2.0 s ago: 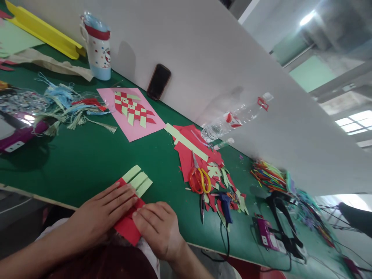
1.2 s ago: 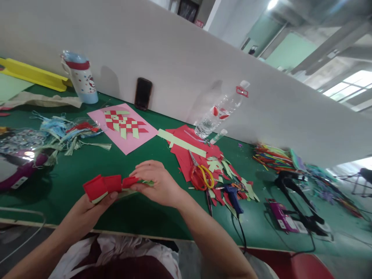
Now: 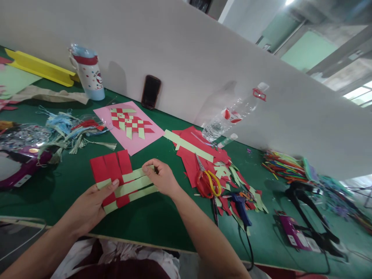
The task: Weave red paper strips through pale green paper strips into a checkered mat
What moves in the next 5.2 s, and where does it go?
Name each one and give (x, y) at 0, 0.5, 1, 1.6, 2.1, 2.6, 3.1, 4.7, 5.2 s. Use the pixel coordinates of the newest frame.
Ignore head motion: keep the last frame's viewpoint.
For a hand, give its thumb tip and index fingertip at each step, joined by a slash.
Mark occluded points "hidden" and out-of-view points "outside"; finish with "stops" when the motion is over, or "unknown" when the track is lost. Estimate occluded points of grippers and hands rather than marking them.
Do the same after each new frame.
red and pale green woven paper mat: (120, 181) (115, 180) (88, 163) (129, 192) (134, 197) (127, 195) (129, 198) (133, 201) (132, 207)
left hand: (124, 181)/(126, 178) (118, 176)/(123, 176) (100, 183)/(103, 178) (109, 201)/(128, 184) (126, 224)/(132, 191) (114, 186)/(117, 173) (118, 192)/(118, 191) unknown
right hand: (141, 168)/(142, 170) (145, 165)/(146, 158) (151, 185)/(148, 176) (162, 195)/(158, 188) (146, 198)/(142, 191) (129, 219)/(129, 208) (133, 222)/(133, 210) (150, 194)/(146, 196) (146, 198)/(145, 202)

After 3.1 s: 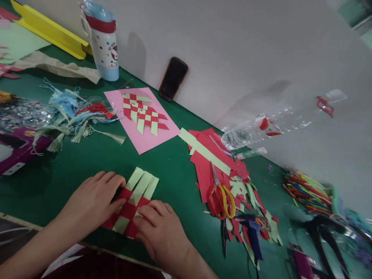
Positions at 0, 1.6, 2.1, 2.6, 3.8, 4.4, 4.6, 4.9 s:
red and pale green woven paper mat: (131, 205) (135, 213) (134, 217) (137, 215) (137, 213) (139, 216) stops
right hand: (133, 235)/(134, 221) (156, 207)/(151, 208) (151, 211)/(149, 215) (156, 192)/(151, 197) (146, 179)/(146, 178) (148, 200)/(142, 204) (145, 196)/(138, 198) (141, 193)/(138, 170)

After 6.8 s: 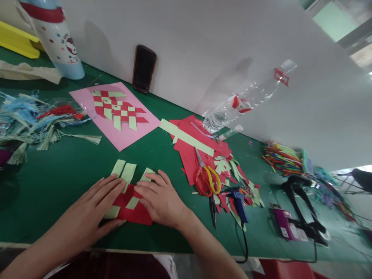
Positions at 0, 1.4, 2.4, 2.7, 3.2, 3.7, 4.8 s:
red and pale green woven paper mat: (130, 197) (130, 194) (124, 193) (126, 196) (130, 195) (129, 195) (123, 220)
left hand: (121, 215)/(126, 184) (119, 212)/(128, 191) (106, 212)/(113, 183) (108, 217)/(113, 185) (117, 222)/(121, 186) (122, 217)/(126, 184) (105, 235)/(119, 221)
right hand: (141, 199)/(133, 189) (139, 187)/(138, 169) (114, 234)/(116, 205) (150, 191)/(149, 177) (136, 212)/(144, 178) (126, 224)/(136, 182) (145, 236)/(130, 222)

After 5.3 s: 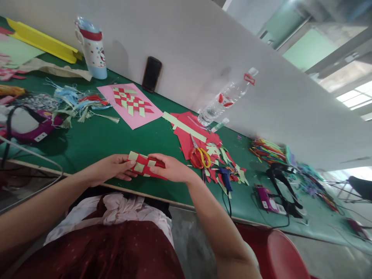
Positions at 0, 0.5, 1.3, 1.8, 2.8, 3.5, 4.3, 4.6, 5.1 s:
red and pale green woven paper mat: (145, 165) (145, 163) (145, 156) (147, 136) (138, 157) (138, 163) (141, 155) stops
right hand: (149, 169)/(145, 157) (155, 172)/(152, 164) (159, 164)/(155, 161) (163, 142)/(159, 140) (156, 157)/(150, 159) (146, 172)/(147, 155) (153, 163)/(152, 152) (151, 164)/(152, 152) (151, 165)/(152, 152)

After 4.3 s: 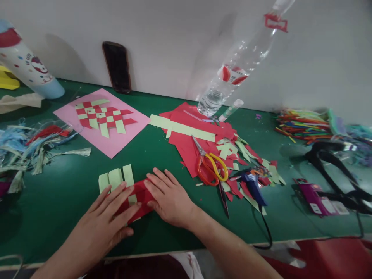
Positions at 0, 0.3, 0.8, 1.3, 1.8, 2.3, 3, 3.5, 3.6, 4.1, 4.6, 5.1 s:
red and pale green woven paper mat: (127, 195) (126, 195) (126, 195) (124, 197) (116, 201) (119, 205) (118, 206) (118, 205) (117, 206) (116, 210) (124, 203) (123, 203)
left hand: (132, 222)/(139, 205) (130, 224)/(134, 207) (130, 226)/(132, 210) (91, 222)/(112, 205) (138, 251)/(146, 223) (160, 260)/(163, 219) (156, 244)/(161, 220) (156, 245)/(163, 221) (156, 246)/(162, 221) (158, 246)/(162, 221) (155, 249)/(164, 226) (159, 256)/(165, 226)
right hand: (146, 201)/(144, 181) (144, 203)/(143, 182) (144, 204)/(143, 182) (140, 218)/(143, 192) (147, 235)/(141, 217) (117, 186)/(107, 180) (109, 203)/(106, 189) (103, 195)/(96, 180) (101, 196)/(95, 180) (85, 206)/(76, 185) (135, 191)/(123, 181) (131, 188)/(122, 176)

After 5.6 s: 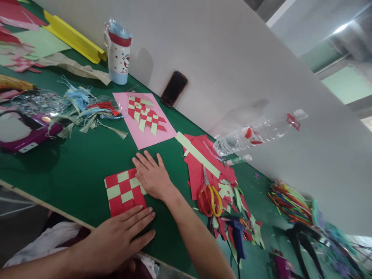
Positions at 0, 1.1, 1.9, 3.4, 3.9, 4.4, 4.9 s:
left hand: (135, 255)/(155, 231) (101, 201)/(118, 185) (108, 201)/(124, 180) (107, 210)/(123, 197) (123, 182)/(135, 173) (123, 189)/(137, 174) (107, 208)/(121, 182)
right hand: (135, 172)/(132, 158) (129, 208)/(135, 180) (112, 235)/(127, 197) (128, 208)/(134, 183) (137, 183)/(139, 166) (138, 181)/(139, 166) (147, 206)/(148, 195)

